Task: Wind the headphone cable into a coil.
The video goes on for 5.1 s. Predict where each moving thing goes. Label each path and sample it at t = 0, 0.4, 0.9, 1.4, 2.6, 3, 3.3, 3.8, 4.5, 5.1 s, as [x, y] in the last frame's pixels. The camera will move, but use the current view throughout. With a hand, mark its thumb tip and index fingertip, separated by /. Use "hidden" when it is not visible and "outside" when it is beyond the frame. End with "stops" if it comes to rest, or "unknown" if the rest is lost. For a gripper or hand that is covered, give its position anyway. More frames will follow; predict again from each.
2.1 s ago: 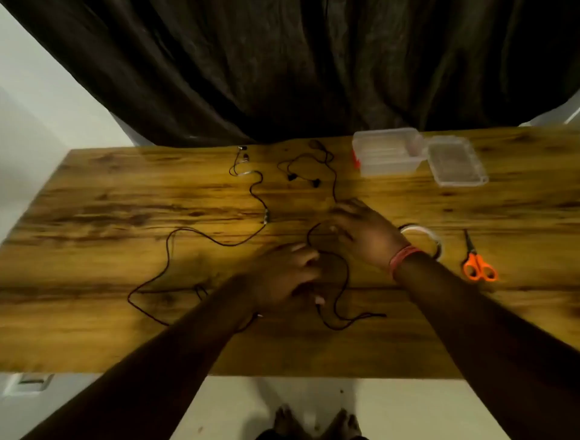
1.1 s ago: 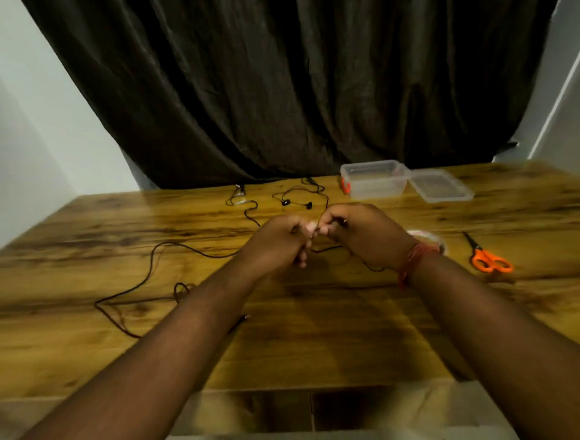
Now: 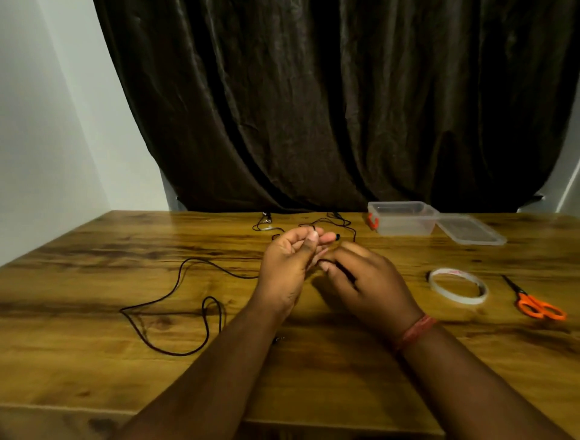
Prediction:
black wired earphones: [317, 254] [343, 267] [315, 251] [340, 273] [336, 273] [321, 248] [318, 251] [335, 274] [315, 251] [332, 272]
left hand: [317, 234]/[326, 233] [337, 252]/[350, 254] [310, 233]/[320, 229] [339, 261]/[351, 265] [336, 258]/[347, 265] [314, 236]/[326, 233] [314, 238]/[323, 234] [334, 259]/[346, 265] [310, 237]/[320, 234] [332, 259]/[343, 265]
right hand: [328, 260]/[321, 259] [354, 245]/[345, 244] [324, 269]/[321, 270] [354, 242]/[349, 244] [352, 247]/[348, 249] [328, 267]/[323, 269] [327, 273]/[324, 273] [348, 247]/[346, 248] [324, 276]/[330, 282] [346, 245]/[343, 246]

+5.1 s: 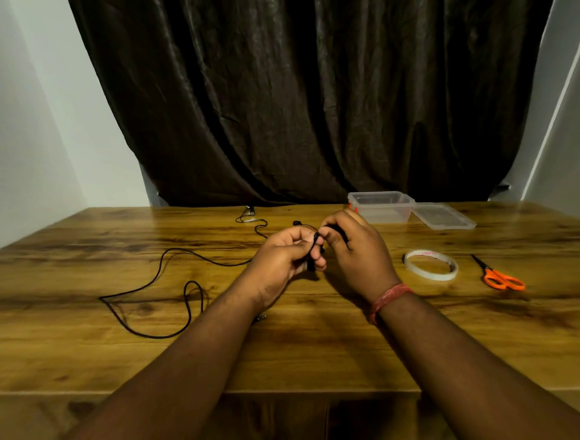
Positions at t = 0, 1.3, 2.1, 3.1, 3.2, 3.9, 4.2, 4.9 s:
black wired earphones: [312, 252] [312, 251] [308, 243] [302, 236] [300, 236] [307, 242] stops
left hand: [311, 240]/[321, 245] [311, 237]/[321, 242] [306, 232]/[315, 231] [287, 221]/[295, 222] [285, 223]/[294, 221] [294, 225]/[304, 226] [294, 224]/[306, 226] [303, 230]/[310, 237]
right hand: [324, 227]/[321, 228] [327, 224]/[323, 231] [312, 245]/[312, 247] [311, 243]/[294, 231] [310, 241]/[297, 229] [310, 243]/[303, 244] [311, 240]/[307, 247] [312, 241]/[307, 226]

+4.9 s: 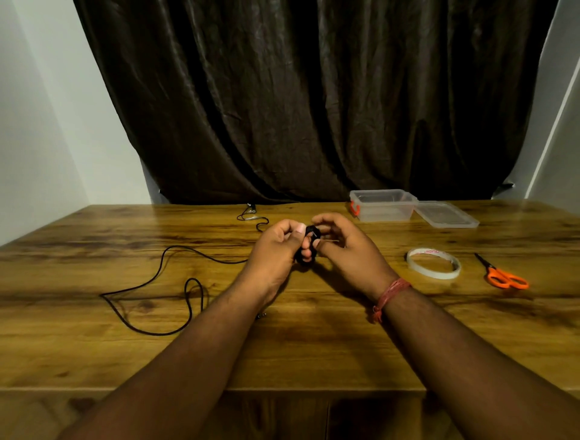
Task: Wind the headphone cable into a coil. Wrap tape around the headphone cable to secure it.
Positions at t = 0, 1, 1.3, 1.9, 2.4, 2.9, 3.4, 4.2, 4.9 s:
black wired earphones: [310, 243] [319, 255] [321, 256] [327, 257] [314, 255] hidden hidden hidden [298, 246]
roll of clear tape: [433, 263] [433, 263] [433, 263] [433, 263] [420, 261] [311, 242] [317, 240] stops
left hand: [304, 228]/[312, 235] [307, 233]/[313, 230] [303, 237]/[315, 232] [308, 250]/[325, 248] [301, 236]/[319, 239] [310, 241]/[305, 228] [312, 237]/[310, 233] [312, 237]/[313, 240] [313, 241]/[316, 241]
right hand: [313, 239]/[308, 223] [316, 233]/[316, 231] [316, 234]/[317, 233] [326, 229]/[321, 230] [409, 277]/[416, 273] [320, 249]/[313, 246] [322, 246]/[317, 241] [324, 242]/[317, 238] [327, 243]/[321, 239]

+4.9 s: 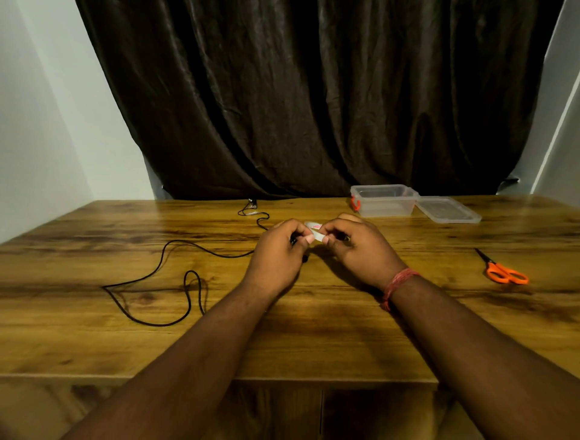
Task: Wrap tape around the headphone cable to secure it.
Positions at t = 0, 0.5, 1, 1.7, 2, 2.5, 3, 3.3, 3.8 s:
black wired earphones: [295, 240] [290, 237] [270, 223] [285, 222] [295, 230] [305, 247] [303, 249] [303, 249] [295, 245]
roll of clear tape: [316, 233] [315, 235] [305, 243] [300, 248] [306, 247] [321, 247] stops
orange-handled scissors: [499, 270] [499, 270] [499, 270] [499, 270] [499, 270] [489, 270] [479, 269] [409, 269] [364, 232]
left hand: [311, 235]/[313, 236] [302, 226]/[307, 230] [279, 210]/[287, 218] [279, 203]/[284, 210] [292, 209]/[295, 215] [303, 216]/[307, 217] [302, 218]/[306, 222] [300, 217]/[303, 222] [286, 213]/[292, 221]
right hand: [325, 237]/[319, 234] [323, 237]/[317, 236] [317, 248]/[312, 247] [311, 258]/[307, 255] [313, 265]/[307, 256] [433, 243]/[434, 242] [476, 270]/[496, 272] [408, 267]/[424, 266] [365, 242]/[370, 244]

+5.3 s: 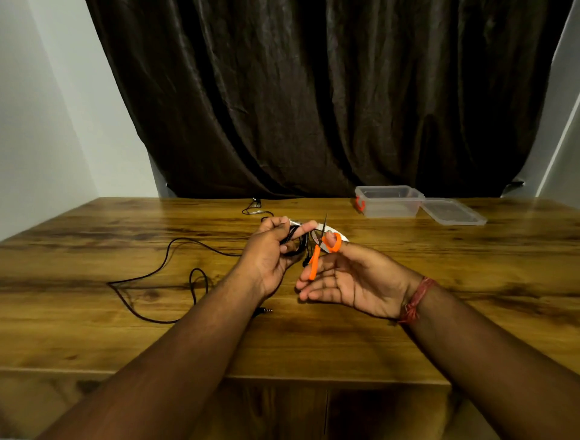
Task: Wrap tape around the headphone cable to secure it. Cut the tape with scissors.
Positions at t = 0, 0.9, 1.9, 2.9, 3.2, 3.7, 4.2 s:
black wired earphones: [300, 244] [300, 241] [302, 248] [306, 251] [307, 250] [306, 250] [311, 249]
roll of clear tape: [327, 234] [332, 235] [335, 242] [353, 249] [347, 257] [398, 259] [423, 260]
orange-handled scissors: [322, 248] [317, 249] [360, 221] [472, 271] [478, 273] stops
strip of clear tape: hidden hidden [297, 226] [305, 227] [306, 227] [303, 229] [315, 228]
left hand: [288, 222]/[289, 222] [293, 219]/[292, 219] [291, 228]/[293, 224] [299, 229]/[301, 227] [300, 231]/[303, 229] [297, 229]/[302, 229] [304, 230]/[310, 234]
right hand: [323, 238]/[301, 279] [318, 251]/[298, 277] [355, 232]/[347, 248] [476, 274]/[491, 271] [366, 264]/[368, 253] [403, 272]/[400, 267] [323, 220]/[320, 222]

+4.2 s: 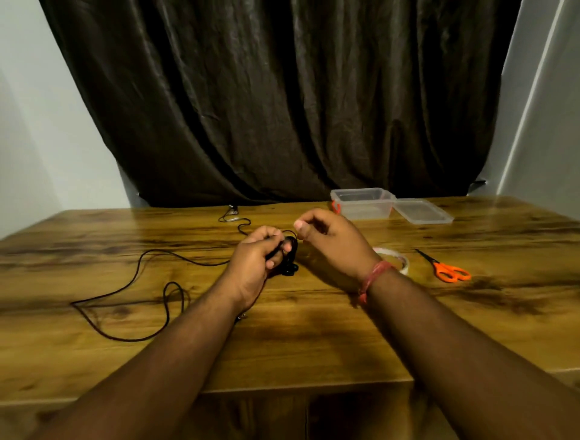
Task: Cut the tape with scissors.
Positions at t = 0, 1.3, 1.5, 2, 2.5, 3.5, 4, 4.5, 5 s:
black wired earphones: [285, 254] [297, 252] [298, 252] [301, 256] [299, 253] [293, 255] [290, 257] [288, 256] [298, 261]
strip of clear tape: [289, 233] [295, 236] [295, 236] [296, 239] [293, 235] [294, 236] [293, 237] [293, 232] [318, 226]
left hand: [278, 235]/[284, 239] [283, 236]/[286, 240] [283, 235]/[285, 238] [291, 238]/[292, 240] [287, 234]/[288, 237] [289, 232]/[292, 237] [287, 232]/[293, 238] [285, 230]/[293, 237] [289, 242]/[302, 236]
right hand: [296, 226]/[293, 227] [300, 239]/[296, 229] [299, 238]/[296, 231] [300, 239]/[298, 233] [303, 233]/[296, 227] [298, 231]/[300, 235] [300, 237]/[294, 236] [302, 229]/[306, 240] [321, 217]/[326, 215]

